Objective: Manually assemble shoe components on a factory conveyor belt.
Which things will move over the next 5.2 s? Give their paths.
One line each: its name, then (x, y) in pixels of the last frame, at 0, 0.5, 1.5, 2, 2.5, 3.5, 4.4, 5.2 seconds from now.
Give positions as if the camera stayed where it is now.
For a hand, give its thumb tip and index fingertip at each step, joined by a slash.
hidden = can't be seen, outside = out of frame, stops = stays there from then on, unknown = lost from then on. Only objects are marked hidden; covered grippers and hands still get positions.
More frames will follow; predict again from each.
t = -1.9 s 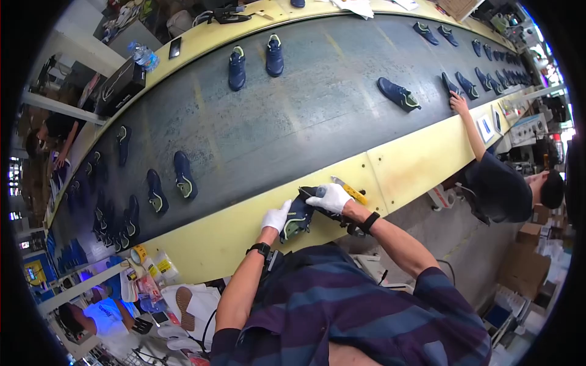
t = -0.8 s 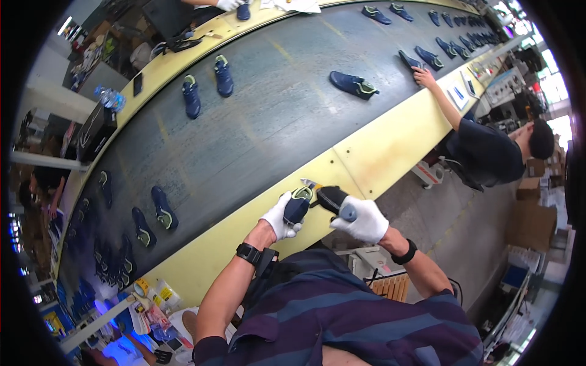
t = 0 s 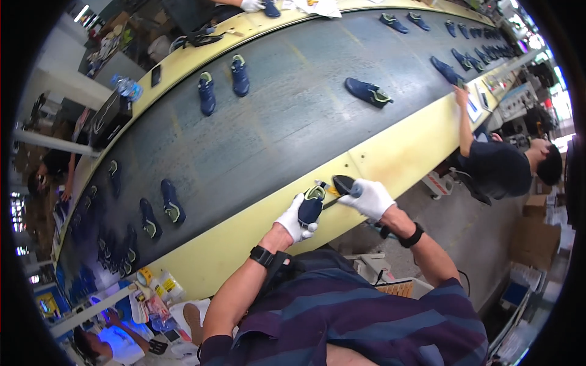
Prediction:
navy sneaker with lime lining: (311, 205) (247, 195) (204, 174) stops
black handheld iron: (353, 190) (367, 169) (380, 166) stops
navy sneaker with lime lining: (368, 92) (368, 92) (360, 89) (357, 93) (311, 131) (291, 201) (295, 199) (296, 196)
left hand: (298, 195)/(314, 207) (230, 200)/(267, 198) (248, 221)/(250, 227) (266, 219)/(257, 224) (268, 219)/(256, 214) (288, 228)/(276, 209) (293, 219)/(283, 211) (293, 217)/(284, 210)
right hand: (341, 197)/(353, 195) (355, 163)/(364, 157) (372, 104)/(378, 98) (365, 101)/(367, 99) (310, 139)/(323, 136) (287, 219)/(288, 210) (295, 212)/(294, 205) (298, 209)/(296, 202)

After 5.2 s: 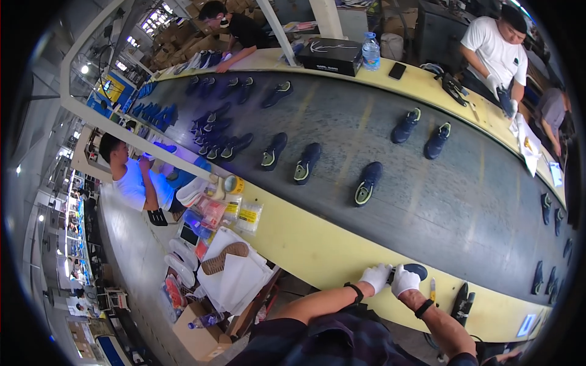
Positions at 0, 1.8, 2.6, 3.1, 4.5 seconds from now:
navy sneaker with lime lining: (408, 273) (406, 273) (444, 268) (448, 277) (413, 287)
left hand: (386, 280)/(386, 270) (385, 280)/(391, 265) (418, 292)/(435, 260) (420, 297)/(440, 268) (412, 270)/(418, 287)
right hand: (397, 280)/(401, 274) (397, 285)/(399, 279) (437, 282)/(431, 270) (430, 297)/(436, 275) (465, 295)/(472, 295)

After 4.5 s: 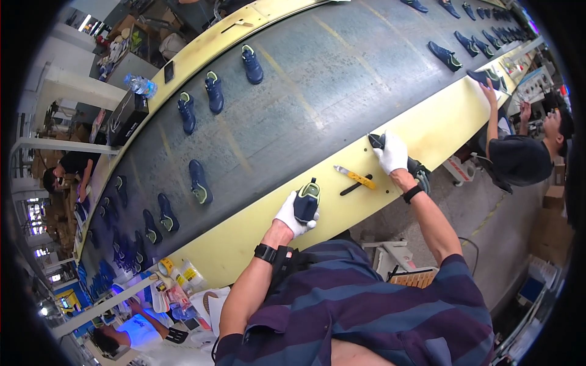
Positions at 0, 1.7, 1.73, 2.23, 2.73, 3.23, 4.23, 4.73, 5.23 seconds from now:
navy sneaker with lime lining: (307, 202) (265, 192) (262, 186) (206, 159) stops
navy sneaker with lime lining: (444, 56) (444, 56) (444, 56) (444, 56) (444, 56) (444, 56) (395, 73) (366, 68) (298, 172)
left hand: (293, 191)/(311, 197) (262, 184)/(280, 188) (259, 180)/(278, 183) (239, 175)/(257, 173) (295, 189)/(286, 187) (294, 204)/(287, 207) (305, 201)/(296, 209) (304, 199)/(295, 205) (325, 187)/(314, 181)
right hand: (376, 147)/(384, 139) (377, 136)/(385, 134) (382, 137)/(390, 135) (388, 139)/(393, 136) (388, 134)/(393, 132) (380, 131)/(385, 125) (398, 80)/(402, 79) (371, 69)/(368, 75) (318, 176)/(315, 172)

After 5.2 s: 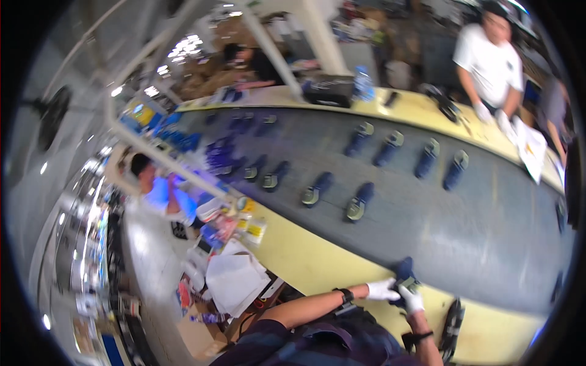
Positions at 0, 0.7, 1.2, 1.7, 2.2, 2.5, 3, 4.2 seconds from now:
black handheld iron: (451, 328) (451, 328) (451, 328) (451, 328) (451, 328) (451, 328) (453, 316) (429, 310)
navy sneaker with lime lining: (403, 280) (388, 269) (391, 267) (390, 270) (374, 284) (379, 284) (383, 292) (398, 294)
left hand: (397, 297)/(394, 285) (367, 285)/(371, 267) (367, 283)/(367, 273) (370, 281)/(371, 273) (364, 271)/(371, 284) (381, 275)/(385, 283) (385, 284)/(383, 296) (401, 279)/(402, 292)
right hand: (401, 286)/(402, 281) (371, 285)/(379, 277) (369, 277)/(373, 274) (370, 277)/(373, 273) (371, 286)/(374, 282) (399, 297)/(402, 291) (450, 304)/(456, 304) (420, 307)/(431, 309)

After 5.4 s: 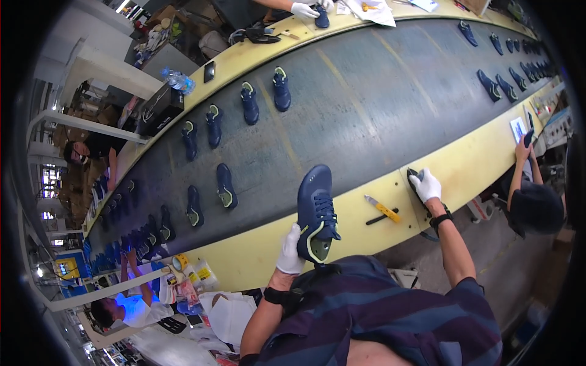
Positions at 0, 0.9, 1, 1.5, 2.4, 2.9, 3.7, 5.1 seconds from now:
navy sneaker with lime lining: (317, 212) (231, 198) stops
left hand: (295, 223)/(316, 217) (315, 211)/(313, 214) (322, 225)/(316, 224) (328, 235)/(317, 230) stops
right hand: (412, 176)/(421, 176) (418, 170)/(426, 172) (419, 170)/(426, 171) (419, 168)/(426, 170) (419, 167)/(428, 169) stops

